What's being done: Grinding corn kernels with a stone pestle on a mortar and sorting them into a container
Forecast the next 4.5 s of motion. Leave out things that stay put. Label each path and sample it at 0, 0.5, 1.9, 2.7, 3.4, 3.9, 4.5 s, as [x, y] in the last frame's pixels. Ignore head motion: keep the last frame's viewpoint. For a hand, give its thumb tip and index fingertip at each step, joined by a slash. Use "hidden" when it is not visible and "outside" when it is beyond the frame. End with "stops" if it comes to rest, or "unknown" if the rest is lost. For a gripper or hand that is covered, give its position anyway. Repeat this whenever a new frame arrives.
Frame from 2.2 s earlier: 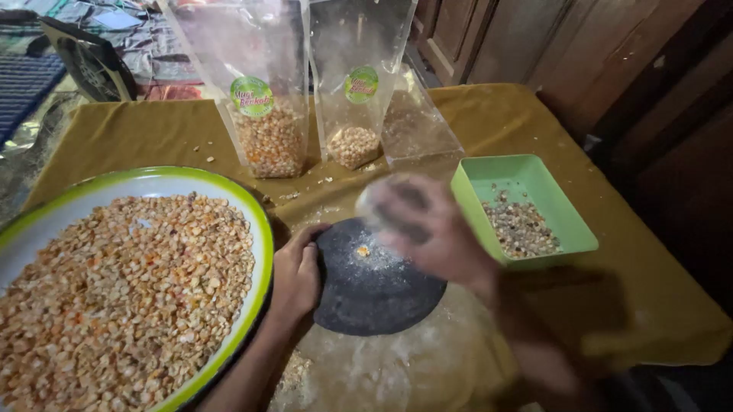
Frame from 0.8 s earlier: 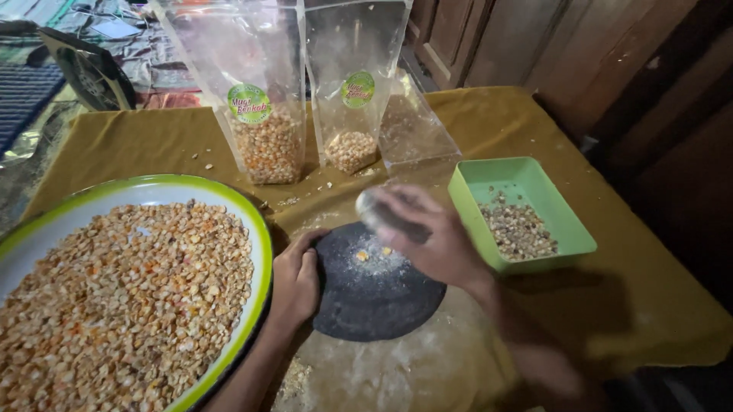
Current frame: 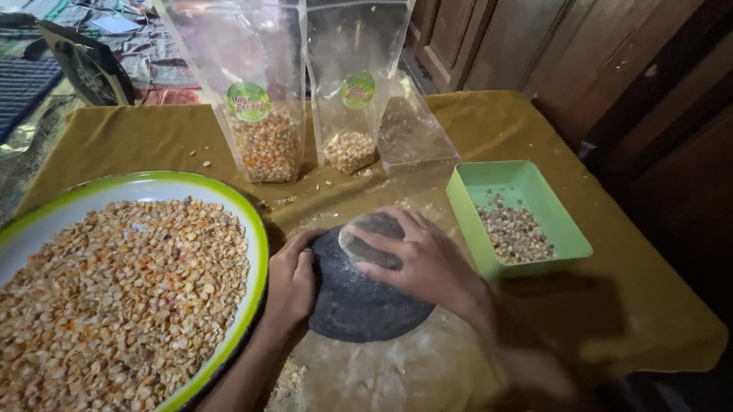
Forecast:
gray oval stone pestle: [374, 240] [388, 228] [378, 238] [365, 241] [392, 234] [421, 201] [412, 222]
right hand: [358, 267]/[350, 230] [380, 257]/[370, 216] [367, 259]/[358, 231] [355, 265]/[346, 230] [388, 263]/[376, 228] [429, 185]/[413, 184] [414, 195]/[394, 198]

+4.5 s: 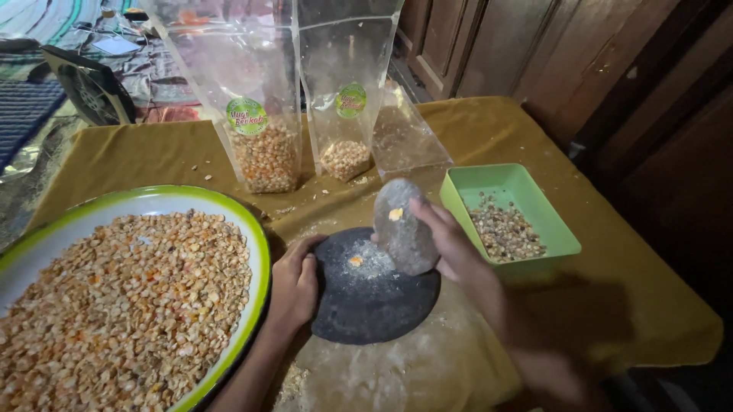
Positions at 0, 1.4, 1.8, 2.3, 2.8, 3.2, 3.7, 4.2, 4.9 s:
gray oval stone pestle: [405, 227] [393, 250] [393, 250] [393, 244] stops
orange corn kernel: [355, 261] [360, 259] [360, 261] [355, 262] [236, 294] [170, 299] hidden hidden hidden
pale yellow corn kernel: [395, 214] [386, 231] [384, 233] [389, 233] [294, 287] [197, 302] hidden hidden hidden
left hand: [308, 257]/[328, 237] [356, 262]/[361, 253] [355, 262]/[357, 255] [351, 261]/[347, 256] [239, 298]/[242, 284] [182, 298]/[184, 287] [191, 299]/[193, 293] [444, 265]/[442, 258] [478, 223]/[478, 221]
right hand: [407, 201]/[388, 205] [393, 225]/[382, 210] [386, 232]/[380, 222] [391, 234]/[390, 229] [296, 287]/[291, 276] [197, 309]/[197, 295] [229, 302]/[225, 287] [495, 224]/[484, 205] [520, 211]/[516, 201]

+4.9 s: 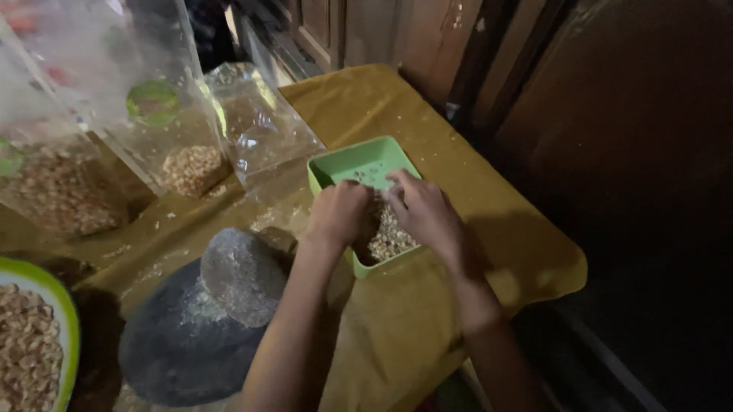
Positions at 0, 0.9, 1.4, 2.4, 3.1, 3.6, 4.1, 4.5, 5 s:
gray oval stone pestle: [243, 276] [243, 276] [243, 276] [243, 276] [243, 276] [228, 273] [264, 207] [265, 215] [255, 225]
left hand: [360, 210]/[361, 207] [376, 212]/[373, 216] [375, 207]/[371, 202] [226, 291]/[233, 272] [181, 303]/[180, 294] [181, 304]/[190, 291] [173, 305]/[186, 295] [178, 308]/[186, 300] [191, 308]/[190, 304]
right hand: [392, 192]/[387, 182] [386, 229]/[378, 196] [378, 228]/[373, 218] [378, 180]/[380, 171] [181, 319]/[193, 310] [191, 318]/[216, 228] [246, 237]/[267, 179] [255, 232]/[263, 194] [207, 313]/[211, 302]

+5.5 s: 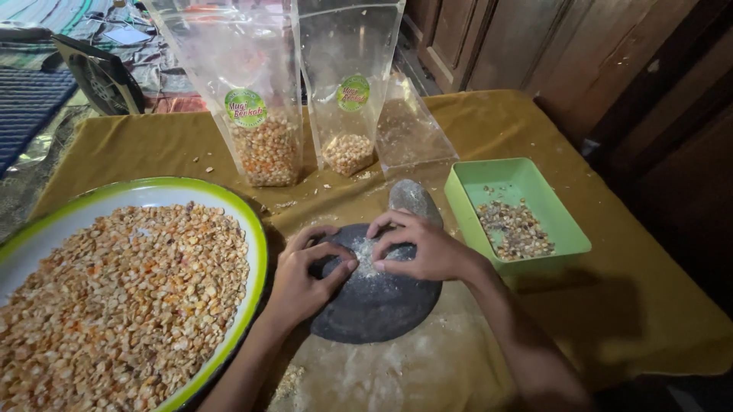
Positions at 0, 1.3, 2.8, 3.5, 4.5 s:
gray oval stone pestle: [415, 206] [420, 193] [387, 231] [373, 242] [392, 224]
left hand: [355, 264]/[353, 257] [331, 258]/[337, 233] [326, 250]/[339, 232] [314, 251]/[337, 234] [314, 251]/[337, 233]
right hand: [375, 267]/[375, 262] [390, 206]/[434, 169] [392, 246]/[371, 202] [364, 280]/[352, 234] [380, 240]/[374, 199]

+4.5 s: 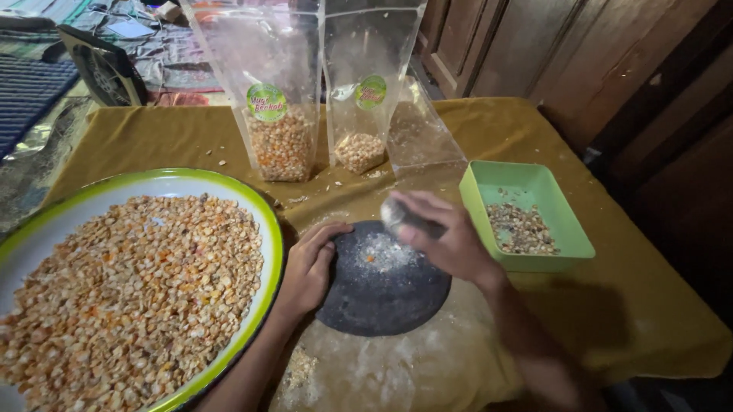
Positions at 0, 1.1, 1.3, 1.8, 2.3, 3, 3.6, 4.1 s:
gray oval stone pestle: [410, 219] [430, 206] [396, 224] [384, 224] [382, 227] [393, 222] [408, 221] [431, 194]
right hand: [397, 234]/[392, 194] [440, 175]/[412, 190] [376, 241]/[375, 202] [367, 246]/[363, 205] [365, 247]/[360, 208] [381, 233]/[376, 200] [392, 229]/[388, 199] [422, 182]/[430, 180]

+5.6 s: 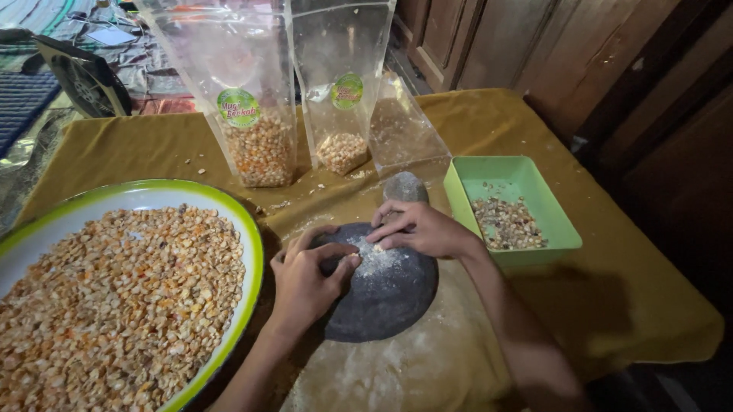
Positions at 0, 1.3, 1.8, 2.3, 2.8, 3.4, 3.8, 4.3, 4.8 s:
green rectangular plastic container: [510, 211] [510, 211] [510, 211] [510, 211] [517, 234] [502, 252] stops
orange corn kernel: [356, 256] [201, 291] hidden hidden hidden hidden hidden hidden hidden
pale cream corn kernel: [377, 246] [248, 287] hidden hidden hidden hidden hidden hidden hidden
left hand: [356, 262]/[357, 249] [204, 303]/[205, 283] [174, 300]/[181, 283] [421, 269]/[420, 261] [491, 282]/[498, 270] [514, 250]/[509, 244] [511, 251]/[509, 247] [515, 250]/[509, 247] [524, 244]/[511, 237]
right hand: [380, 246]/[368, 238] [246, 290]/[245, 278] [207, 302]/[205, 292] [449, 248]/[449, 231] [554, 284]/[544, 283] [547, 250]/[558, 258] [541, 256]/[545, 257] [546, 257]/[545, 260] [552, 250]/[535, 233]

